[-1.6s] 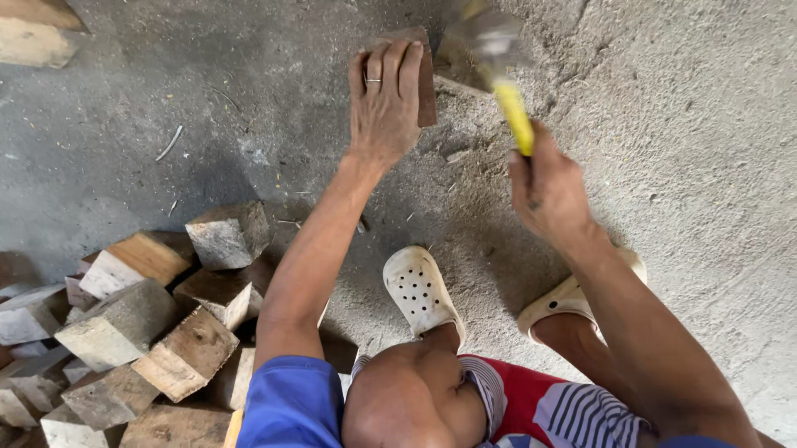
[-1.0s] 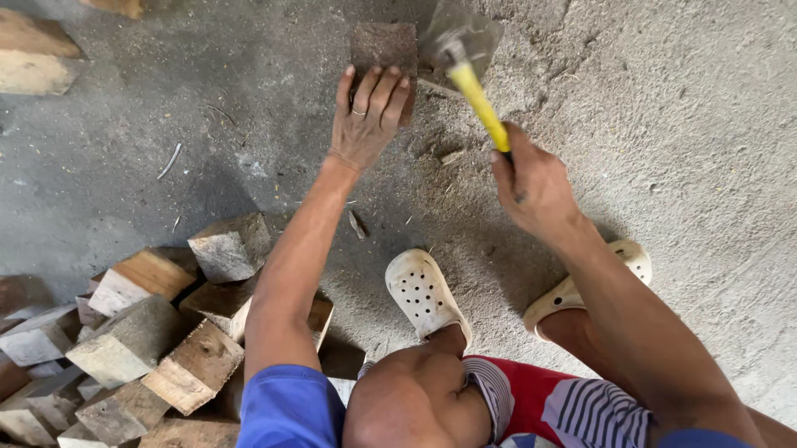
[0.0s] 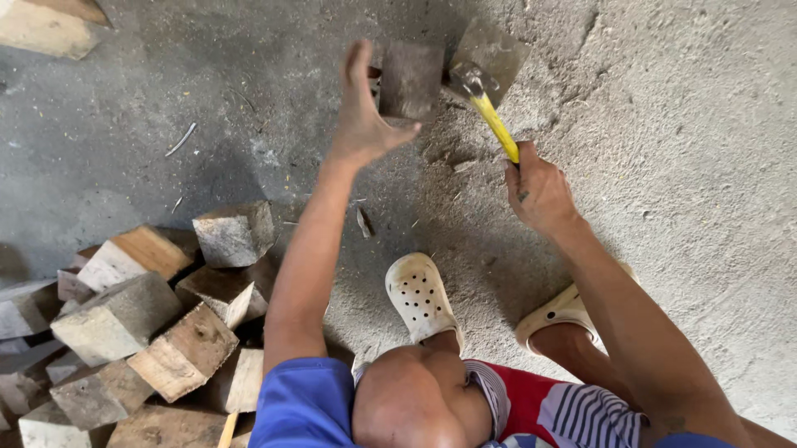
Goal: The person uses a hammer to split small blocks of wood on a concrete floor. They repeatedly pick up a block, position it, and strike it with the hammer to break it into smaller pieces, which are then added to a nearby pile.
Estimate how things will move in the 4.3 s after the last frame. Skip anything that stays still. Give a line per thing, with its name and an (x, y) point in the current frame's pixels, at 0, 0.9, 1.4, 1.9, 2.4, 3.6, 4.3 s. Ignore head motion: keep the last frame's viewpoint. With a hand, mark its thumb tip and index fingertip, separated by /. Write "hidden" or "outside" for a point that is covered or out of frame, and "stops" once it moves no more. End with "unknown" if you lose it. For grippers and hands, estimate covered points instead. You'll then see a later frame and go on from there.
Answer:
yellow-handled claw hammer: (494, 122) (487, 125) (494, 124) (489, 132) (509, 138) (523, 148) (526, 144)
dark reddish-brown wood block: (410, 81) (409, 88) (409, 89) (410, 93) (394, 102) (398, 45) (440, 51)
left hand: (423, 132)/(371, 45) (399, 135)/(386, 48) (392, 135)/(382, 52) (394, 141)/(379, 57) (401, 139)/(374, 57) (390, 57)/(353, 44) (472, 104)/(401, 50)
right hand: (513, 165)/(515, 164) (501, 168)/(504, 170) (501, 161)/(505, 158) (496, 171)/(500, 170) (511, 176)/(520, 175) (513, 175)/(520, 180) (516, 172)/(523, 173)

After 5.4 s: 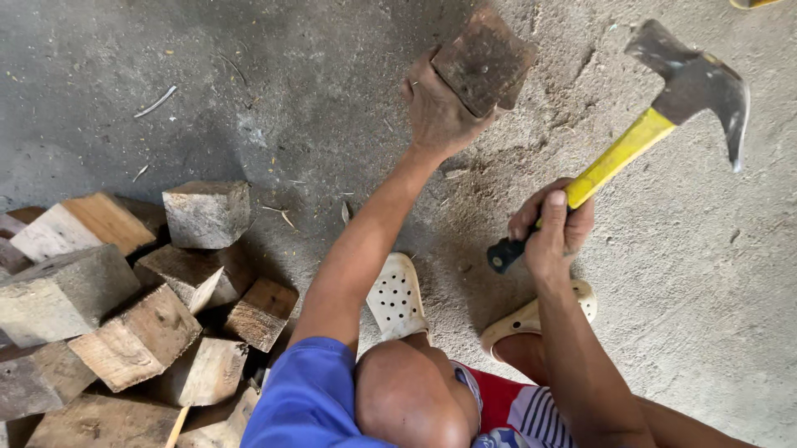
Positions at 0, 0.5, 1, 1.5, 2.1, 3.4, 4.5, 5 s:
yellow-handled claw hammer: (610, 164) (602, 161) (729, 249) (773, 300) (557, 149) (505, 192) (476, 205) (479, 201)
dark reddish-brown wood block: (479, 62) (477, 61) (478, 61) (474, 61) (443, 67) (387, 162) (427, 175) (414, 127)
left hand: (498, 111)/(447, 52) (500, 112)/(437, 50) (496, 115)/(434, 50) (499, 116)/(432, 53) (471, 120)/(405, 42) (394, 185)/(380, 130) (407, 180)/(380, 126) (407, 164)/(415, 103)
right hand: (548, 188)/(538, 195) (538, 193)/(535, 193) (621, 224)/(629, 216) (649, 218)/(619, 227) (540, 178)/(537, 185) (465, 214)/(464, 214) (466, 225)/(468, 232) (475, 222)/(478, 228)

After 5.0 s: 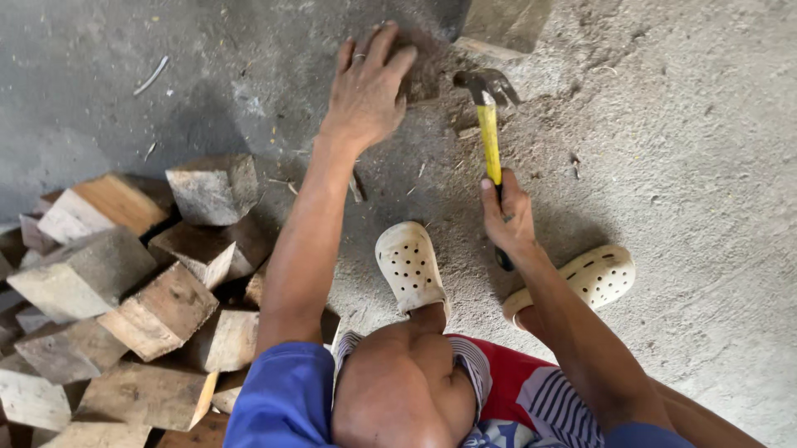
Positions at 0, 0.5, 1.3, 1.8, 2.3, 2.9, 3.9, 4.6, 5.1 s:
yellow-handled claw hammer: (492, 156) (501, 145) (493, 144) (497, 164) (486, 175) (481, 171) (450, 151) (490, 165) (490, 162)
dark reddish-brown wood block: (413, 72) (403, 71) (401, 70) (403, 72) (404, 121) (386, 111) (374, 109) (388, 110) (376, 125)
left hand: (410, 117)/(412, 43) (388, 100)/(397, 27) (391, 101)/(398, 26) (413, 123)/(386, 34) (416, 176)/(395, 106) (401, 138)/(374, 65) (378, 134)/(356, 57) (401, 146)/(339, 81) (400, 163)/(326, 125)
right hand: (486, 180)/(490, 186) (492, 166)/(495, 171) (485, 167)/(487, 175) (487, 184)/(488, 191) (477, 190)/(478, 201) (472, 194)/(475, 202) (452, 167)/(454, 177) (491, 173)/(482, 192) (545, 211)/(551, 186)

